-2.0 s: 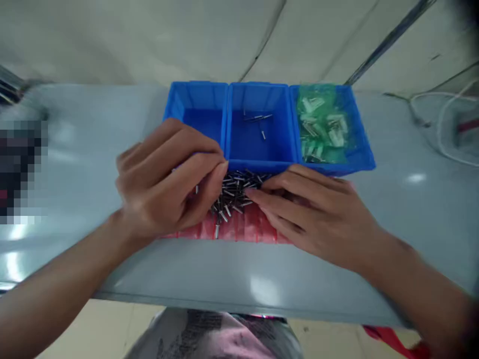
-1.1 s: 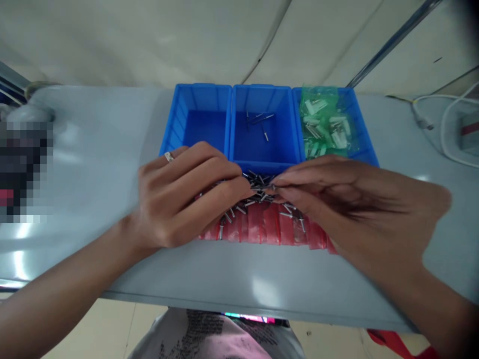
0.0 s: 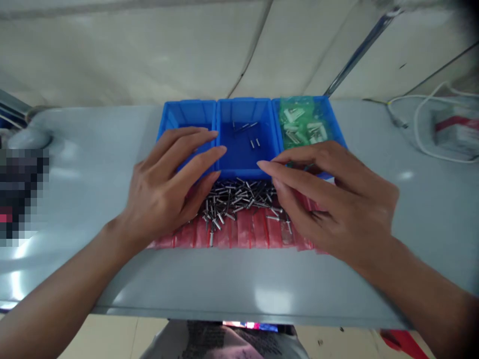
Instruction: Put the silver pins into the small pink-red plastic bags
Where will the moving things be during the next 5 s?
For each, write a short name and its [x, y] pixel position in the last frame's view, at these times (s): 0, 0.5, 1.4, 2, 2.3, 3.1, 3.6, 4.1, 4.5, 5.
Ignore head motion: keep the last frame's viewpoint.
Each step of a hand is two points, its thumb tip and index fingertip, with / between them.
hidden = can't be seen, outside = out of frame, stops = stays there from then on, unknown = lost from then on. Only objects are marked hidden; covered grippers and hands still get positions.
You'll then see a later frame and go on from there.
silver pin: hidden hidden [253, 189] [242, 194] [243, 198] [249, 150] [249, 150] [249, 150] hidden hidden
silver pin: hidden hidden hidden hidden hidden hidden [257, 188] [246, 193] [243, 171] [237, 142]
left hand: [214, 177]/[230, 150] [214, 178]/[232, 165] [218, 187]/[235, 168] [225, 198]/[225, 189] [225, 204]/[222, 194] [209, 180]/[212, 176] [225, 195]/[223, 181] [223, 195]/[222, 190] [206, 176]/[210, 168] [209, 179]/[214, 174]
right hand: [280, 183]/[261, 170] [276, 172]/[268, 172] [263, 194]/[255, 197] [260, 198]/[254, 190] [259, 206]/[255, 195] [254, 203]/[240, 203] [267, 194]/[263, 196] [263, 199]/[260, 195] [284, 182]/[272, 149] [258, 202]/[244, 205]

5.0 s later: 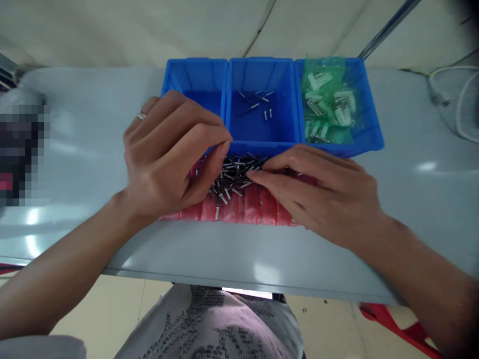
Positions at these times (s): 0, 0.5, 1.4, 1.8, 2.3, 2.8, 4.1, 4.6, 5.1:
silver pin: hidden [266, 180] [256, 170] [253, 148] [249, 118] [249, 118] hidden hidden hidden
silver pin: hidden hidden hidden hidden hidden [265, 165] [264, 128] stops
left hand: [218, 151]/[224, 144] [246, 181]/[256, 164] [236, 178]/[230, 170] [208, 154]/[219, 155] [216, 158]/[224, 156] [232, 168]/[239, 160] [213, 159]/[207, 171] [216, 158]/[206, 170] [222, 163]/[209, 169]
right hand: [269, 178]/[254, 182] [265, 184]/[290, 111] [279, 171]/[284, 155] [316, 148]/[312, 103] [264, 185]/[245, 184] [291, 167]/[289, 145] [264, 183]/[249, 174] [266, 181]/[252, 181] [273, 178]/[261, 182]

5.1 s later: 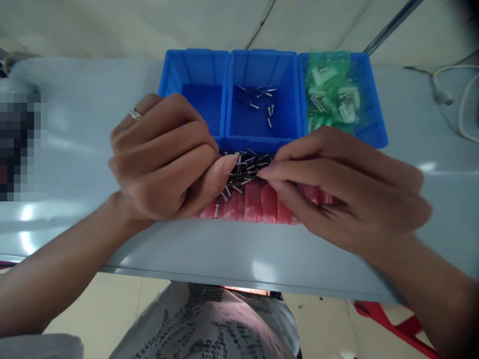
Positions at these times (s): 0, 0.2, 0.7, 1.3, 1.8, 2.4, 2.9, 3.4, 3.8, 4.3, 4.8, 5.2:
silver pin: [260, 174] [291, 157] [262, 178] [259, 158] hidden hidden hidden hidden hidden hidden hidden hidden
silver pin: hidden hidden hidden hidden hidden hidden hidden [267, 159] [264, 164] [269, 95] hidden hidden
left hand: [222, 158]/[209, 164] [229, 167]/[232, 155] [241, 177]/[247, 168] [227, 159]/[228, 156] [211, 145]/[213, 151] [215, 148]/[211, 155] [216, 148]/[209, 151] [240, 173]/[245, 153] [234, 169]/[243, 158] [206, 158]/[227, 140] [214, 148]/[221, 137] [216, 151]/[222, 142]
right hand: [275, 175]/[262, 178] [291, 165]/[282, 144] [263, 185]/[265, 148] [292, 155]/[298, 130] [270, 187]/[253, 178] [275, 180]/[263, 176] [278, 182]/[260, 179] unknown

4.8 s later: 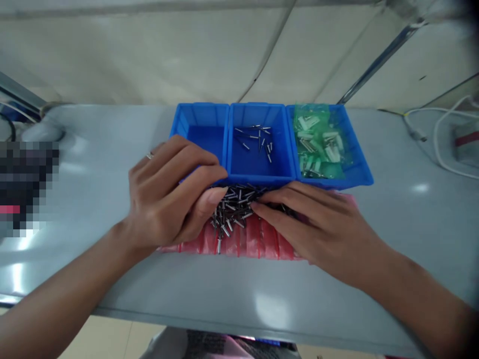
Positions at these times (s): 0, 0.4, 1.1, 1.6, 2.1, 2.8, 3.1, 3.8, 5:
silver pin: hidden [265, 193] [267, 206] [259, 199] [264, 163] [251, 153] [251, 153] hidden hidden
silver pin: hidden hidden hidden hidden hidden hidden hidden [270, 207] [265, 163]
left hand: [217, 192]/[223, 178] [219, 194]/[224, 183] [241, 212]/[242, 192] [235, 204]/[239, 202] [218, 184]/[224, 178] [223, 184]/[237, 166] [221, 180]/[236, 162] [215, 189]/[227, 178] [225, 191]/[233, 180]
right hand: [274, 212]/[255, 206] [275, 206]/[264, 205] [293, 194]/[292, 192] [278, 202]/[278, 197] [309, 185]/[304, 150] [294, 184]/[282, 175] [271, 226]/[249, 223] [288, 218]/[272, 218] [292, 196]/[295, 166]

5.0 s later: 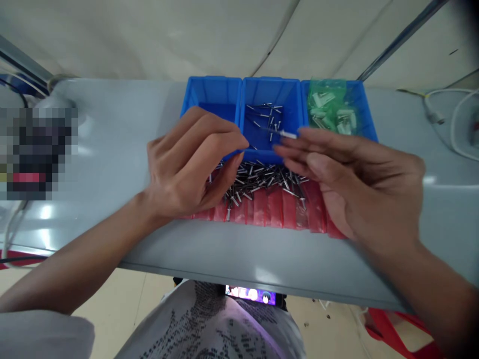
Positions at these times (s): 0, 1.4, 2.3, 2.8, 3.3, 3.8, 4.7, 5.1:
silver pin: hidden hidden hidden [269, 182] [279, 183] [272, 175] hidden hidden
left hand: [238, 161]/[249, 147] [251, 182]/[258, 177] [214, 144]/[225, 127] [220, 148]/[232, 135] [253, 187]/[263, 177] [248, 179]/[250, 171] [234, 161]/[243, 154] [249, 179]/[254, 163]
right hand: [303, 166]/[310, 133] [290, 180]/[297, 170] [273, 194]/[256, 185] [278, 185]/[263, 176] [278, 187]/[276, 183] [287, 176]/[290, 173] [271, 193]/[254, 189] [283, 181]/[279, 180]

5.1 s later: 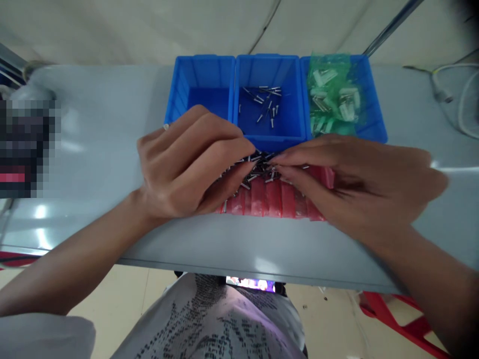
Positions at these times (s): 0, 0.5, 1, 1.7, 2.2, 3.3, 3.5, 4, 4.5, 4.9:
silver pin: [272, 166] [272, 165] [282, 153] hidden hidden hidden hidden hidden hidden hidden
left hand: [245, 167]/[248, 149] [249, 173]/[245, 160] [246, 178]/[246, 144] [234, 159]/[241, 140] [244, 172]/[248, 160] [234, 152]/[242, 143] [235, 155]/[241, 147] [250, 171]/[254, 153] [247, 170]/[247, 165] [243, 172]/[244, 158]
right hand: [281, 168]/[277, 166] [283, 164]/[291, 156] [296, 153]/[303, 137] [271, 182]/[254, 178] [291, 165]/[292, 157] [262, 190]/[246, 182] [264, 189]/[243, 182] [280, 171]/[263, 166] [283, 167]/[279, 163] [284, 162]/[289, 150]

